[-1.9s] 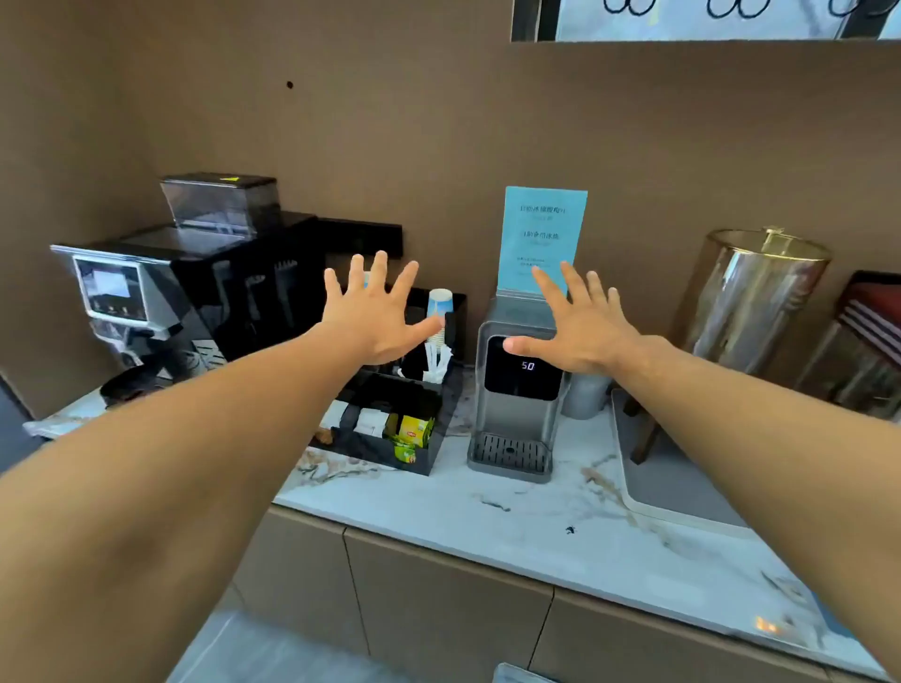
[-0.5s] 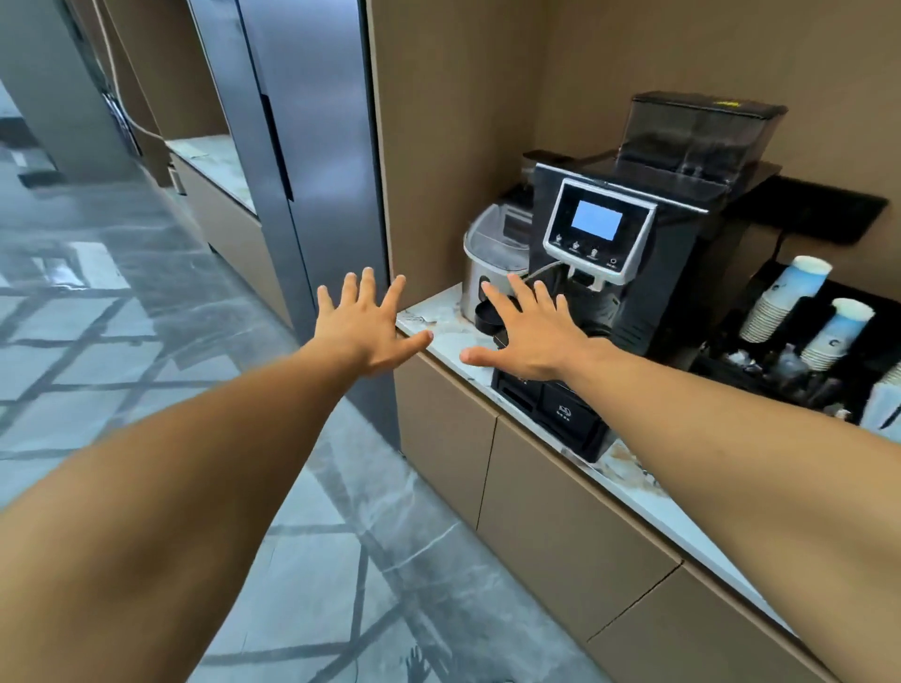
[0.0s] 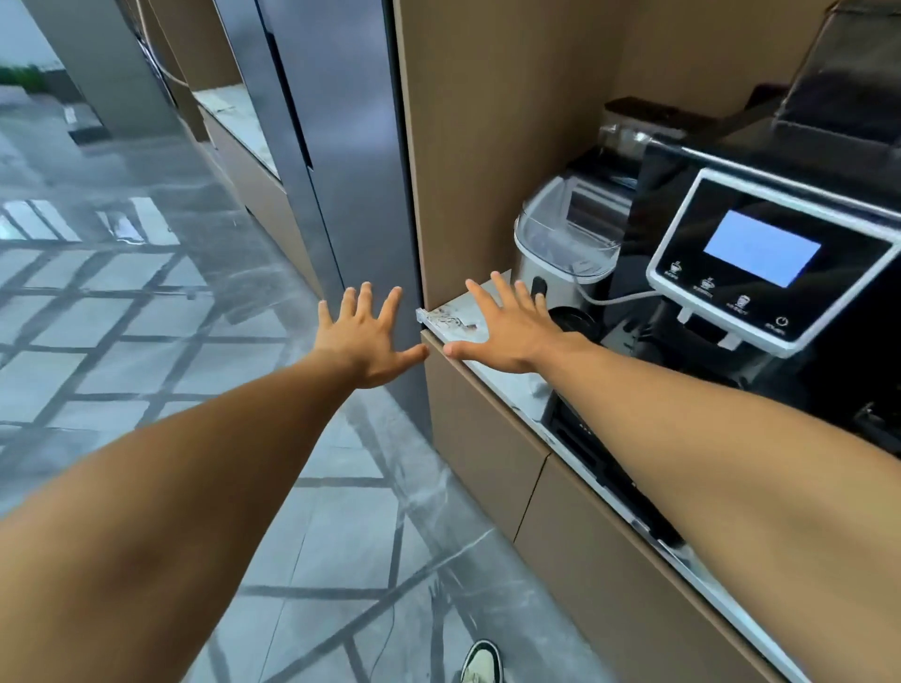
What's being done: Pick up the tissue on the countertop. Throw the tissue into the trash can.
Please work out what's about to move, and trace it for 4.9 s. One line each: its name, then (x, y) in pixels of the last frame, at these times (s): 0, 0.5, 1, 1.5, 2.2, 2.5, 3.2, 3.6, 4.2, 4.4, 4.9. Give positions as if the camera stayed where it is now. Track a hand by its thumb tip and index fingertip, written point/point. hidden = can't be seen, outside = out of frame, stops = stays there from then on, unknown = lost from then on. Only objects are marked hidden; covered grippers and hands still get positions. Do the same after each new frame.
crumpled white tissue: hidden hidden (474, 318) (482, 329) (489, 328) (498, 330) (501, 352) (503, 356) (497, 397) (509, 437) (608, 680)
left hand: (430, 342)/(397, 284) (426, 303)/(417, 273) (452, 323)/(470, 308) (463, 323)/(489, 322) (470, 322)/(477, 324) (470, 328)/(492, 329) (483, 344)/(492, 345) (484, 349)/(492, 352) (488, 387)/(493, 388) (500, 428)/(508, 436) (597, 646)/(605, 658)
right hand: (444, 347)/(471, 281) (452, 308)/(464, 287) (486, 336)/(484, 312) (481, 330)/(491, 330) (515, 339)/(530, 331) (515, 365)/(533, 359) (512, 369)/(525, 370) (512, 370)/(515, 370) (518, 420)/(519, 415) (539, 475)/(536, 471) outside

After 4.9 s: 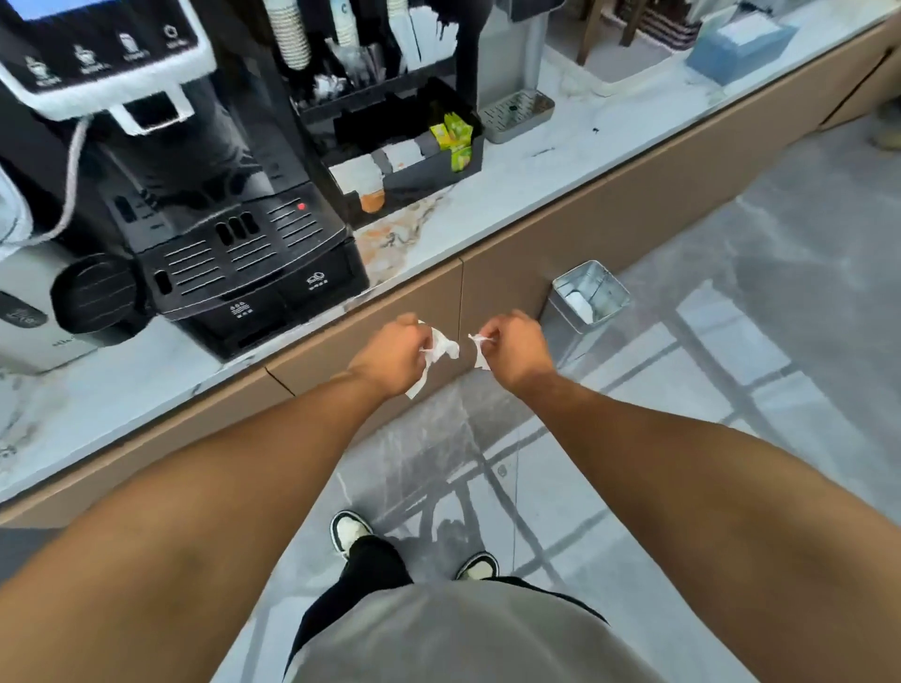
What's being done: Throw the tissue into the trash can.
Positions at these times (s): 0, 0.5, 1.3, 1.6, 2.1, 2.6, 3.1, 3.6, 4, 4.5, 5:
crumpled white tissue: (438, 351) (579, 316) (627, 231) (621, 222) (630, 219) (611, 252) (594, 289) (593, 287) (593, 287) hidden hidden
left hand: (418, 353)/(426, 350) (567, 310)/(574, 312) (613, 224)/(616, 226) (605, 219)/(610, 220) (615, 220)/(617, 216) (603, 258)/(605, 257) (584, 292)/(585, 291) (585, 299)/(576, 296) (599, 284)/(581, 283) (622, 238)/(589, 239) (628, 187)/(592, 192)
right hand: (494, 340)/(483, 344) (645, 335)/(629, 333) (678, 242)/(664, 243) (667, 224)/(654, 227) (656, 209)/(641, 214) (635, 243)/(623, 248) (608, 283)/(602, 285) (599, 292)/(591, 286) (603, 281)/(593, 269) (622, 235)/(611, 226) (640, 191)/(624, 178)

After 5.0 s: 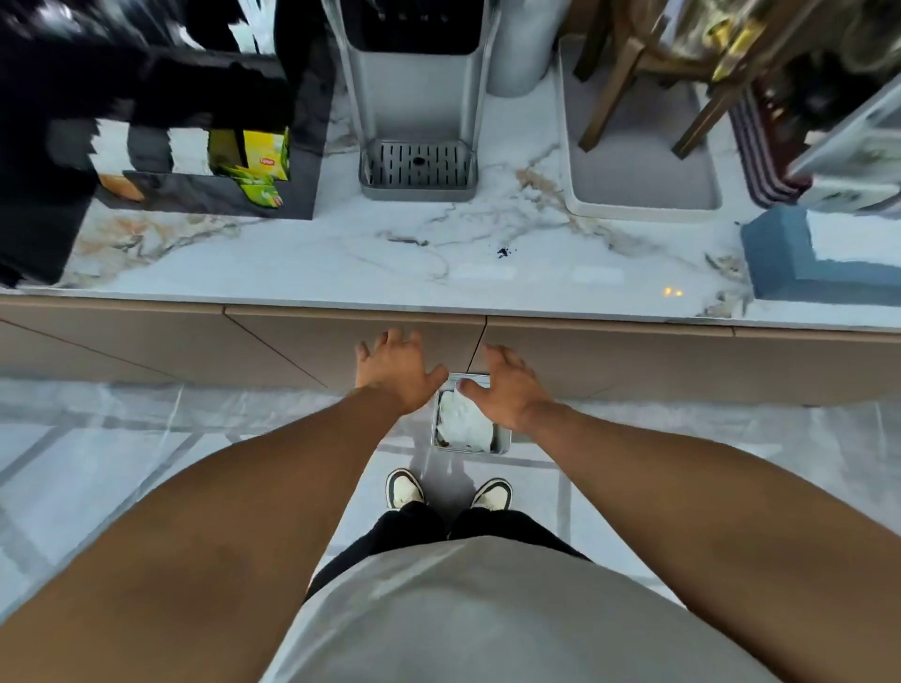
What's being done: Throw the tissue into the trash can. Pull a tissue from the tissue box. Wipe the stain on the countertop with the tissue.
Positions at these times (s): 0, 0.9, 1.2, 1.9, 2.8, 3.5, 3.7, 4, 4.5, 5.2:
flat folded white tissue: (856, 237) (856, 237) (856, 237) (852, 239) (829, 245) (681, 223) (614, 223) (540, 230) (494, 233) (470, 234)
left hand: (443, 367)/(415, 339) (608, 262)/(594, 211) (702, 276)/(683, 230) (858, 244)/(819, 239) (816, 223)/(806, 226) (639, 200)/(639, 197) (569, 206)/(576, 199) (496, 216)/(499, 208) (454, 227)/(458, 224) (433, 237)/(426, 215)
right hand: (461, 380)/(487, 345) (637, 257)/(681, 224) (726, 269)/(768, 240) outside outside (754, 221)/(744, 236) (678, 219)/(674, 232) (598, 223)/(597, 236) (549, 220)/(546, 236) (496, 218)/(503, 208)

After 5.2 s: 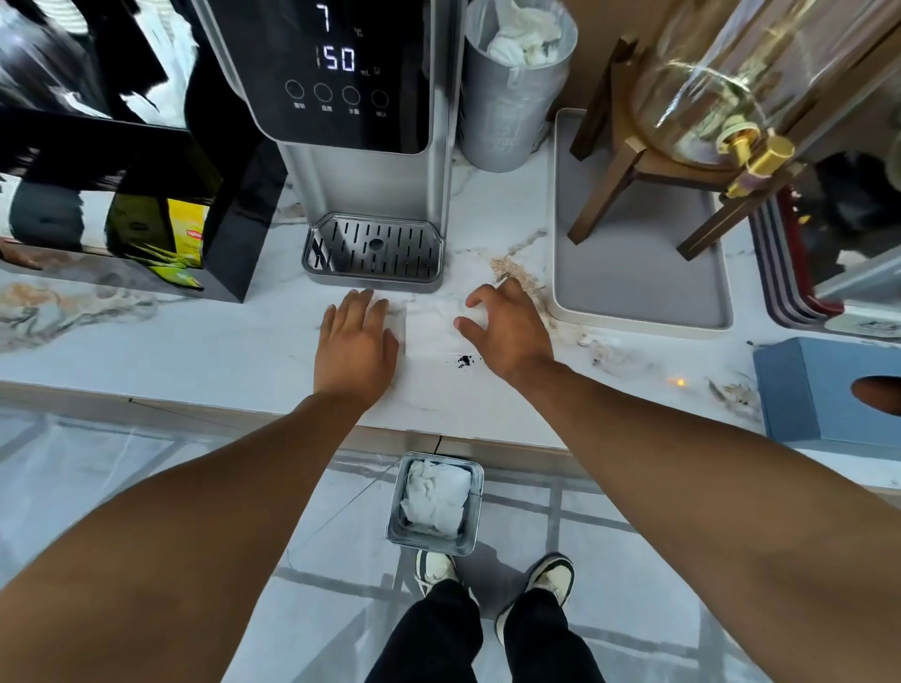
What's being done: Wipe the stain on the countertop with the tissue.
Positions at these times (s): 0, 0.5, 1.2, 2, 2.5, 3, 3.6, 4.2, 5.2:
flat folded white tissue: (434, 325) (447, 317) (439, 350) (453, 326) (446, 352) (446, 334) (448, 383) (438, 413) (433, 419)
right hand: (460, 319)/(472, 304) (477, 309)/(477, 302) (471, 344)/(468, 343) (497, 321)/(479, 316) (485, 362)/(470, 355) (474, 337)/(464, 334) (473, 377)/(467, 376) (467, 414)/(461, 408) (461, 414)/(454, 409)

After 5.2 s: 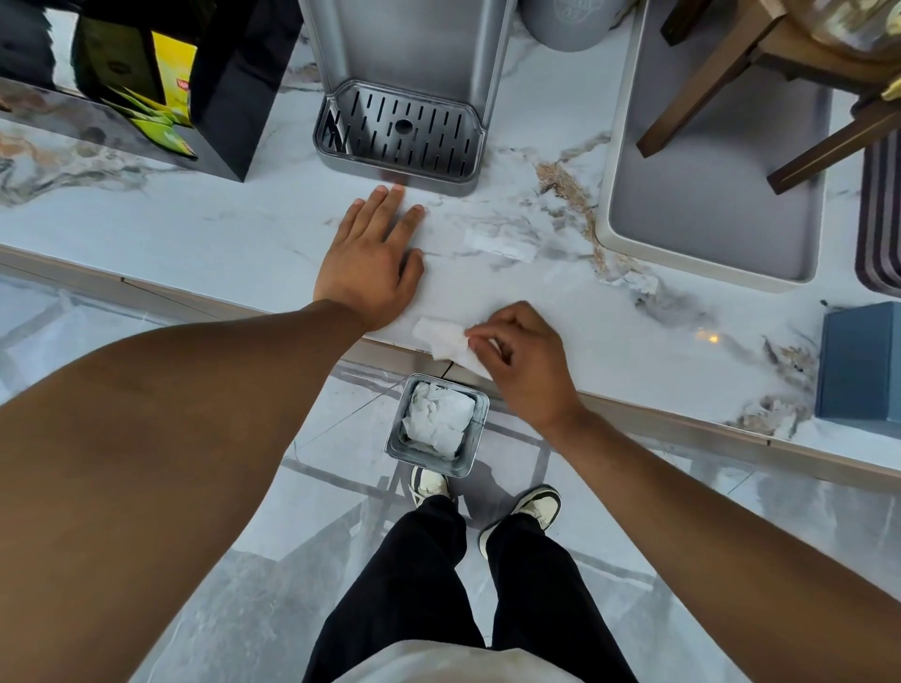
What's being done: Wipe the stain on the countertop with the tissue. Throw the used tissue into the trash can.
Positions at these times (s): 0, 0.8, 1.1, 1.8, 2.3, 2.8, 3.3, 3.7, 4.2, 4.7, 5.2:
flat folded white tissue: (446, 341) (454, 350) (466, 288) (421, 401) (528, 268) (440, 389) (467, 377) (487, 384) (523, 463) (491, 475) (412, 450)
left hand: (412, 250)/(409, 207) (411, 249)/(409, 206) (406, 249)/(404, 207) (399, 247)/(401, 208) (399, 252)/(401, 212) (394, 253)/(394, 222) (429, 343)/(425, 339) (478, 381)/(471, 359) (505, 418)/(505, 436) (447, 458)/(444, 466) (351, 429)/(347, 438)
right hand: (477, 341)/(470, 334) (485, 353)/(480, 345) (501, 271)/(494, 274) (444, 383)/(440, 377) (551, 299)/(546, 293) (466, 385)/(459, 378) (492, 374)/(490, 370) (504, 360)/(504, 357) (537, 420)/(538, 411) (548, 465)/(547, 468) (474, 460)/(476, 465)

